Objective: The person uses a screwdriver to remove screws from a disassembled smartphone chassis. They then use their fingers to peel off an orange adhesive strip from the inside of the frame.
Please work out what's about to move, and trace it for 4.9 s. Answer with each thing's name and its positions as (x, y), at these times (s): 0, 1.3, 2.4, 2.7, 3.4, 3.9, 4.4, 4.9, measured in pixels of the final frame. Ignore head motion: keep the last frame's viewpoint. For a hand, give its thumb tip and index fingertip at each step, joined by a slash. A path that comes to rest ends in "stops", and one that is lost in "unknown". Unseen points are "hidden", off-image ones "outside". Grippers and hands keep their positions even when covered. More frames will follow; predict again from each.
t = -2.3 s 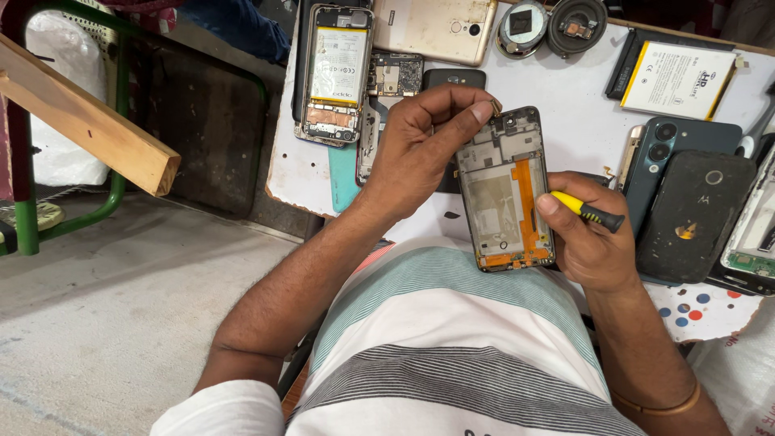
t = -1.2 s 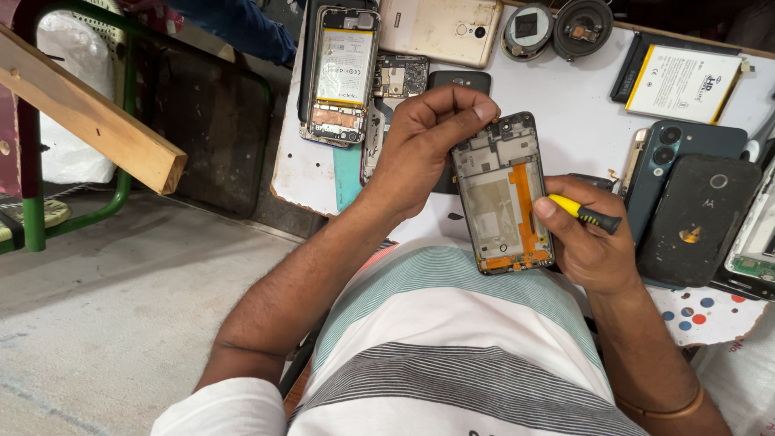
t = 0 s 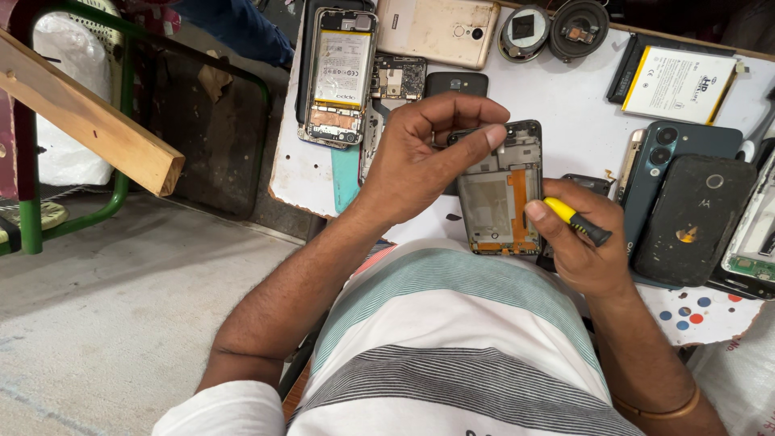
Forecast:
grey smartphone chassis: (501, 189) (499, 196) (495, 193) (522, 178) (529, 171) (518, 174) (515, 175) (536, 156)
yellow and black screwdriver: (564, 213) (565, 217) (554, 218) (587, 203) (595, 198) (582, 204) (578, 203) (600, 190)
orange flex strip: (518, 206) (518, 214) (512, 208) (540, 195) (546, 190) (533, 195) (532, 202) (554, 205)
left hand: (494, 138)/(502, 120) (502, 162)/(502, 134) (490, 144)/(499, 133) (495, 139)/(507, 106) (503, 155)/(516, 138) (531, 168)/(539, 127) (533, 175)/(533, 161) (535, 202)/(534, 192)
right hand: (533, 210)/(524, 192) (534, 213)/(521, 196) (523, 214)/(520, 197) (560, 196)/(541, 181) (568, 185)/(548, 173) (557, 195)/(541, 177) (555, 199)/(536, 182) (577, 181)/(558, 165)

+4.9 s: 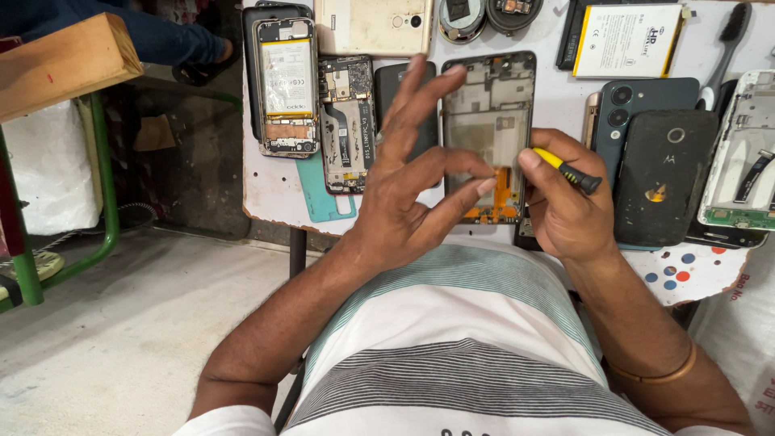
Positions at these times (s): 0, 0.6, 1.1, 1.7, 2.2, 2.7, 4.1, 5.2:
grey smartphone chassis: (487, 138) (513, 121) (503, 126) (516, 119) (522, 116) (490, 136) (462, 124) (477, 132)
yellow and black screwdriver: (555, 162) (579, 156) (570, 156) (575, 158) (577, 159) (558, 163) (508, 193) (503, 201)
orange flex strip: (501, 187) (515, 227) (514, 169) (489, 240) (486, 243) (510, 258) hidden hidden
left hand: (483, 186)/(479, 177) (495, 300)/(504, 288) (479, 180)/(481, 140) (495, 212)/(499, 204) (493, 215)/(496, 204) (484, 159)/(498, 127) (455, 123)/(491, 136) (462, 136)/(503, 173)
right hand: (531, 157)/(511, 143) (555, 145)/(535, 135) (544, 144)/(528, 128) (545, 147)/(530, 135) (547, 148)/(535, 139) (531, 156)/(514, 143) (479, 196)/(483, 189) (483, 211)/(491, 206)

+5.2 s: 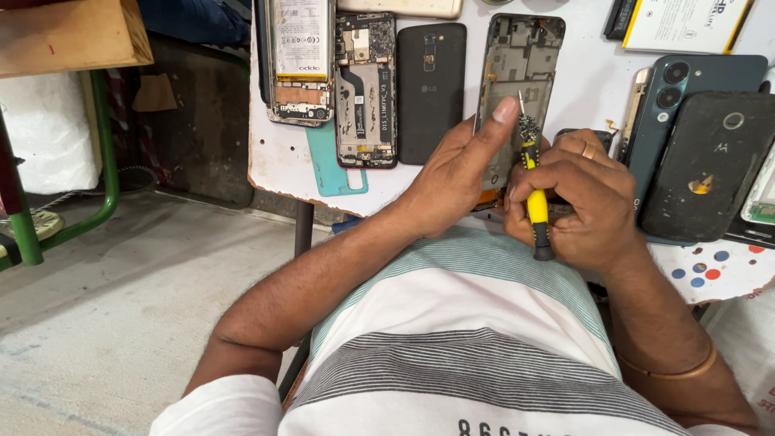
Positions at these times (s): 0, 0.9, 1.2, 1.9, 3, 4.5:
grey smartphone chassis: (513, 111) (490, 90) (494, 97) (502, 104) (490, 106) (494, 101)
yellow and black screwdriver: (534, 188) (576, 185) (590, 182) (591, 188) (567, 202) (566, 194)
orange flex strip: hidden (521, 226) (505, 234) (503, 240) (472, 261) (487, 256)
left hand: (500, 114)/(534, 158) (409, 62)/(532, 77) (406, 73)/(538, 86) (412, 68)/(543, 97) (415, 78)/(529, 113) (425, 69)/(530, 100)
right hand: (510, 197)/(521, 192) (596, 184)/(569, 168) (616, 164)/(587, 175) (613, 167)/(588, 183) (569, 207)/(557, 191) (580, 190)/(560, 187)

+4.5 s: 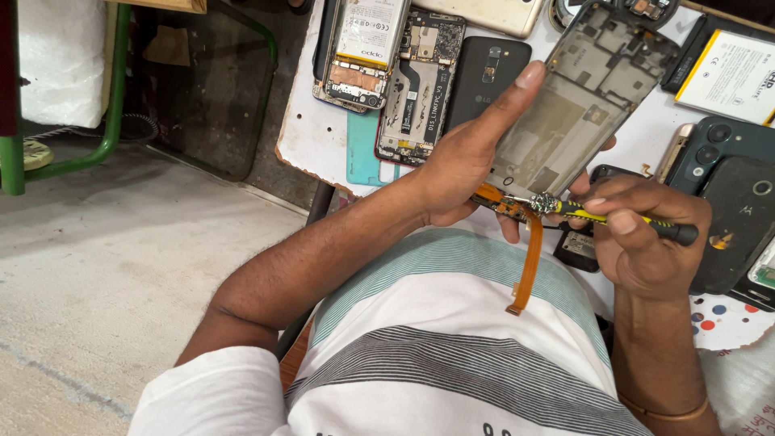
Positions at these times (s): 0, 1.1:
left hand: (522, 68)/(595, 122) (541, 71)/(610, 144)
right hand: (622, 216)/(598, 210) (636, 207)/(603, 210)

